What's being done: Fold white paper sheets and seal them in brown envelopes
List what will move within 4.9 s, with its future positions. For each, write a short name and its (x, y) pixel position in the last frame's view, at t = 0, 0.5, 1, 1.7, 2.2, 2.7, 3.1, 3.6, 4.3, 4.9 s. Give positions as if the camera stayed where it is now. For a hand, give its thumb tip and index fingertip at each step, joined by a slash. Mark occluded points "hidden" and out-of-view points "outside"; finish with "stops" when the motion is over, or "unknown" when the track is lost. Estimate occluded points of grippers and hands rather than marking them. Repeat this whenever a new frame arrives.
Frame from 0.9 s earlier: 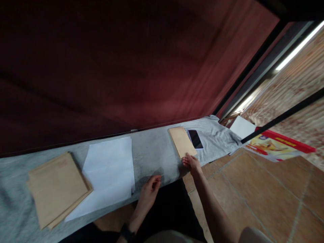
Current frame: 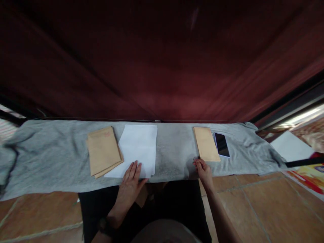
white paper sheet: (137, 149) (138, 148) (139, 147) (169, 157) (182, 160) (178, 158) (176, 156) (175, 150) stops
left hand: (146, 177)/(142, 165) (139, 171)/(140, 170) (139, 168)/(133, 174) (188, 173)/(185, 174) (159, 153)/(161, 149) (155, 150)/(160, 144) (157, 150)/(159, 145) (172, 158)/(172, 149) (168, 142)/(167, 134) (169, 142)/(166, 134)
right hand: (197, 161)/(195, 162) (195, 162)/(193, 162) (195, 162)/(193, 161) (189, 154)/(182, 157) (197, 160)/(195, 161) (191, 156)/(191, 159) (192, 154)/(190, 154) (189, 152)/(189, 146) (174, 143)/(175, 136) (181, 139)/(183, 133)

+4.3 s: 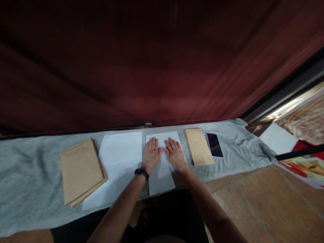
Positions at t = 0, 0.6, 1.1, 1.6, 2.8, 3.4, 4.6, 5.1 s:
left hand: (160, 149)/(157, 140) (160, 150)/(157, 141) (165, 160)/(162, 149) (164, 160)/(162, 149) (169, 177)/(170, 166) (163, 188)/(171, 178) (160, 182)/(167, 172) (161, 182)/(167, 171)
right hand: (165, 150)/(166, 141) (173, 144)/(175, 137) (164, 145)/(163, 137) (168, 150)/(168, 141) (171, 164)/(171, 153) (172, 163)/(172, 153) (176, 172)/(173, 162) (175, 172)/(174, 162)

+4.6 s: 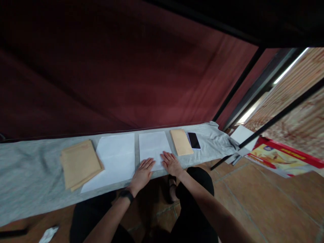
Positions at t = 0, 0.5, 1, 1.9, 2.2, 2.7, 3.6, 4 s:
left hand: (150, 171)/(156, 163) (150, 171)/(155, 162) (150, 172)/(155, 163) (147, 171)/(155, 162) (143, 171)/(152, 164) (142, 168)/(146, 168) (140, 158)/(141, 160) (141, 164)/(144, 161)
right hand: (163, 163)/(161, 156) (162, 163)/(161, 155) (154, 176)/(154, 161) (165, 169)/(158, 161) (170, 166)/(163, 161) (171, 165)/(167, 164) (166, 152)/(165, 154) (166, 156)/(166, 159)

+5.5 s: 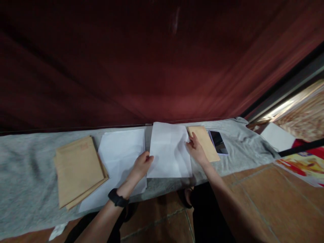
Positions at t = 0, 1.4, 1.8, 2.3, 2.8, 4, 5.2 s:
white paper sheet: (170, 151) (169, 154) (169, 152) (168, 149) (167, 147) (166, 144) (166, 143)
left hand: (154, 157)/(149, 161) (148, 180)/(158, 167) (155, 172)/(158, 171) (155, 158)/(149, 165) (152, 154)/(150, 159) (152, 148)/(150, 154) (151, 147)/(149, 151)
right hand: (186, 142)/(189, 133) (189, 172)/(184, 172) (188, 167)/(187, 168) (184, 153)/(187, 156) (182, 150)/(185, 152) (180, 142)/(183, 144) (181, 137)/(183, 136)

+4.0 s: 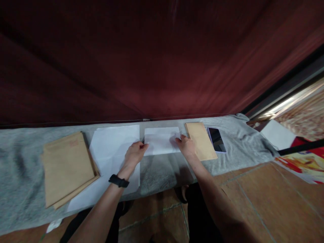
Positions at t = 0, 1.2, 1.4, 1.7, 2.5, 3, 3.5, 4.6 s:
left hand: (147, 145)/(145, 151) (146, 144)/(145, 148) (146, 144)/(145, 148) (146, 144)/(145, 148) (145, 145)/(143, 144) (161, 147)/(160, 138) (156, 145)/(151, 136) (156, 139)/(152, 131)
right hand: (177, 140)/(180, 141) (178, 134)/(181, 133) (176, 135)/(178, 131) (165, 141)/(164, 134) (162, 144)/(163, 136) (163, 145)/(162, 136) (171, 138)/(172, 131) (162, 137)/(164, 130)

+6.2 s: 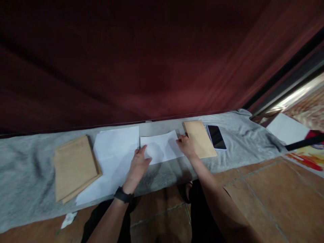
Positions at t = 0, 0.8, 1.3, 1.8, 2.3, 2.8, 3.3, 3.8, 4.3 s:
left hand: (148, 158)/(145, 146) (159, 148)/(157, 139) (156, 148)/(150, 139) (162, 156)/(160, 144) (160, 159)/(157, 147) (160, 162)/(156, 149) (161, 167)/(158, 153) (158, 153)/(157, 142) (159, 146)/(156, 138)
right hand: (179, 141)/(177, 142) (162, 145)/(161, 138) (168, 143)/(171, 134) (165, 149)/(164, 139) (165, 155)/(165, 144) (171, 152)/(173, 141) (166, 160)/(166, 148) (166, 147)/(166, 139) (162, 144)/(163, 137)

